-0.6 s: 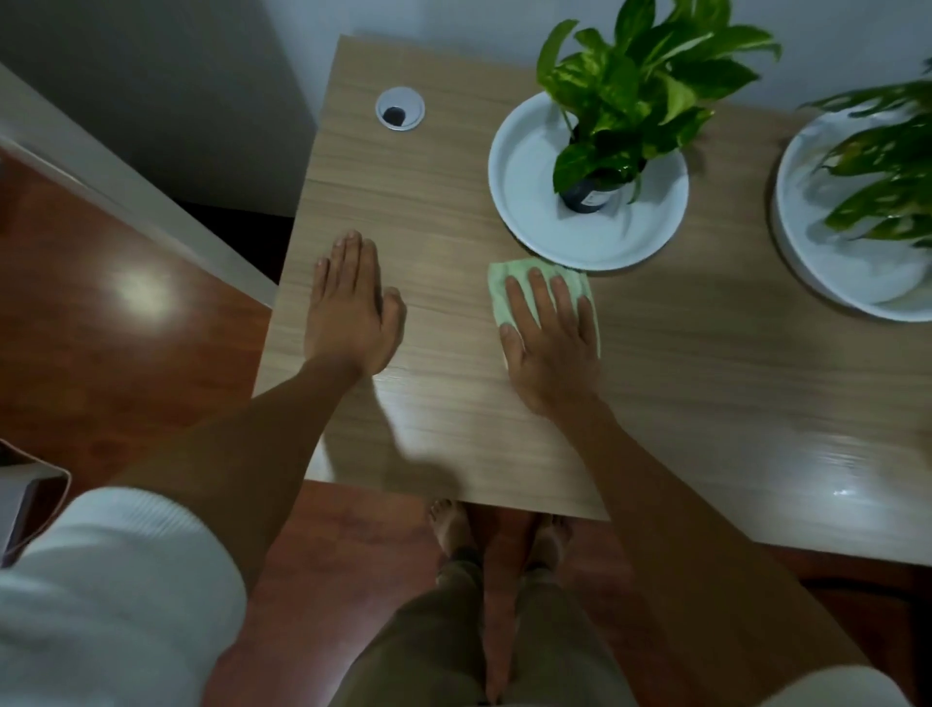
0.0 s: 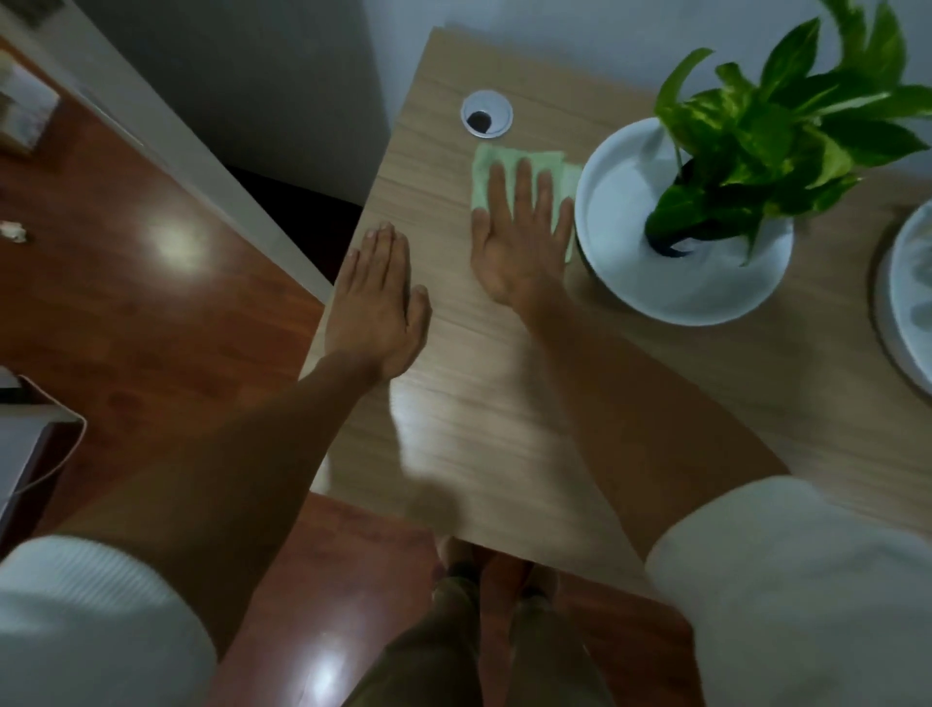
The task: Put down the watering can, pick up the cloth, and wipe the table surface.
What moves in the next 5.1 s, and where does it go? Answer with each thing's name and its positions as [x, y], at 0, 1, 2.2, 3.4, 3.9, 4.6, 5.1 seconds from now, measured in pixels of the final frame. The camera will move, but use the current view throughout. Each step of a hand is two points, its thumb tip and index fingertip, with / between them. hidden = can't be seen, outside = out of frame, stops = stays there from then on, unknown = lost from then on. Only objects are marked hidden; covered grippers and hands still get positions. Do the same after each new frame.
light green cloth: [521, 189] [474, 133] [751, 400] outside outside [888, 477] outside
left hand: [415, 285]/[391, 234] [370, 362]/[347, 309] [664, 461]/[648, 394] [887, 510]/[867, 445] [875, 506]/[863, 443] [834, 489]/[802, 433] outside
right hand: [488, 208]/[505, 167] [442, 162]/[445, 123] [705, 430]/[707, 382] outside outside [906, 499]/[864, 469] outside

